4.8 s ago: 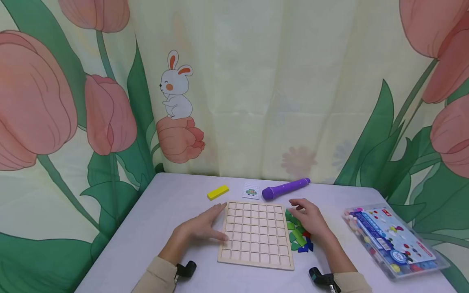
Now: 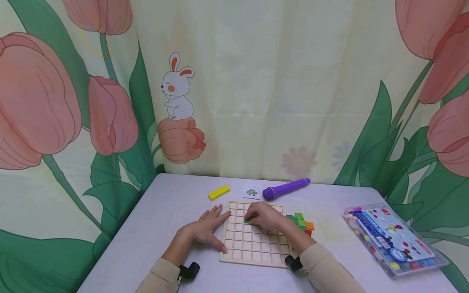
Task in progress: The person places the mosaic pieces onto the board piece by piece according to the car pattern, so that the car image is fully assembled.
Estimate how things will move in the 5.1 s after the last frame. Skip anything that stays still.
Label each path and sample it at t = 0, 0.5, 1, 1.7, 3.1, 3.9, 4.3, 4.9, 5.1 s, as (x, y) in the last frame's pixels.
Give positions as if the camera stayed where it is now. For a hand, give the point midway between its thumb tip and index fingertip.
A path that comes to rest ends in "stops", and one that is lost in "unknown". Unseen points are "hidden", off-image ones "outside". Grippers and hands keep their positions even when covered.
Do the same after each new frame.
light green square tile: (299, 216) (299, 216) hidden hidden (298, 215) (293, 201) (286, 198) (269, 205) (264, 209)
right hand: (249, 223) (254, 210) (273, 205) (293, 209) (300, 215) (295, 201) (289, 199) (270, 208) (265, 212)

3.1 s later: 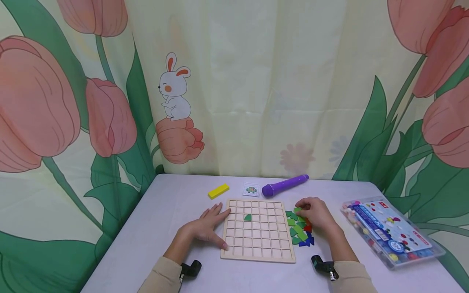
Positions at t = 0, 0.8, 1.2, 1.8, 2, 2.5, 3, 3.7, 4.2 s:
light green square tile: (298, 211) (292, 197) (285, 194) (268, 202) (263, 206) (258, 213) (256, 216) stops
right hand: (299, 211) (294, 198) (288, 195) (270, 205) (264, 208) (258, 216) stops

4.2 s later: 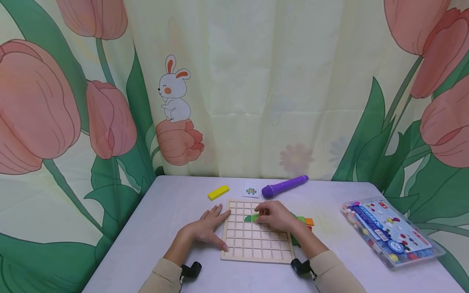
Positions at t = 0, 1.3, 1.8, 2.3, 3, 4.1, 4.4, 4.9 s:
dark green quarter-circle tile: (290, 214) (290, 214) (290, 214) (289, 212) (289, 212) (274, 209) (270, 210) (266, 212)
right hand: (258, 217) (286, 206) (289, 212) (289, 214) (290, 215) (277, 208) (272, 208) (266, 209)

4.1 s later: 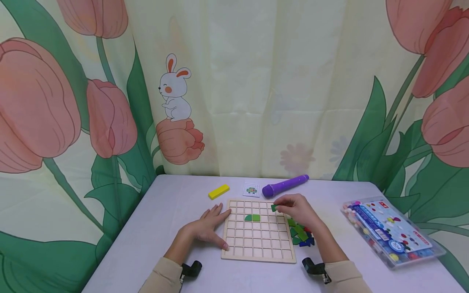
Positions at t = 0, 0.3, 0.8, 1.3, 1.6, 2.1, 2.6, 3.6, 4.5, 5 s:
dark green quarter-circle tile: (274, 208) (270, 209) (266, 211) (264, 215) (264, 218) stops
right hand: (278, 207) (273, 208) (267, 209) (265, 212) (265, 216) (265, 217) (265, 220) (275, 210) (293, 213) (296, 218)

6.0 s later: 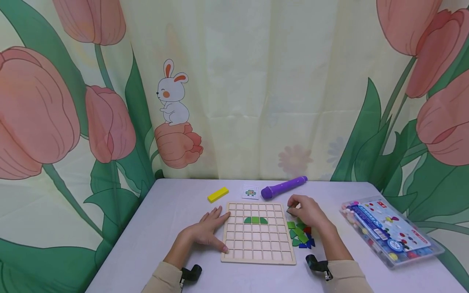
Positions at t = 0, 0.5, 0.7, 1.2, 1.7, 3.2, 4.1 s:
dark green quarter-circle tile: (289, 211) (282, 205) (279, 203) (265, 212) (256, 216) (240, 227) (239, 227)
right hand: (291, 210) (285, 205) (281, 205) (268, 213) (260, 216) (240, 228) (241, 228)

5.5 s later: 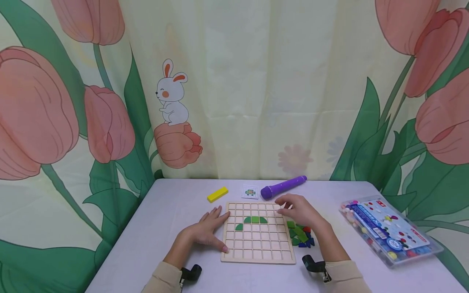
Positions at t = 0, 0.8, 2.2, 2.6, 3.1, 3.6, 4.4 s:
light green square tile: (291, 224) (291, 224) (289, 221) (288, 215) (282, 210) (273, 208) (256, 211)
right hand: (279, 208) (291, 222) (291, 223) (289, 215) (285, 209) (276, 209) (259, 214)

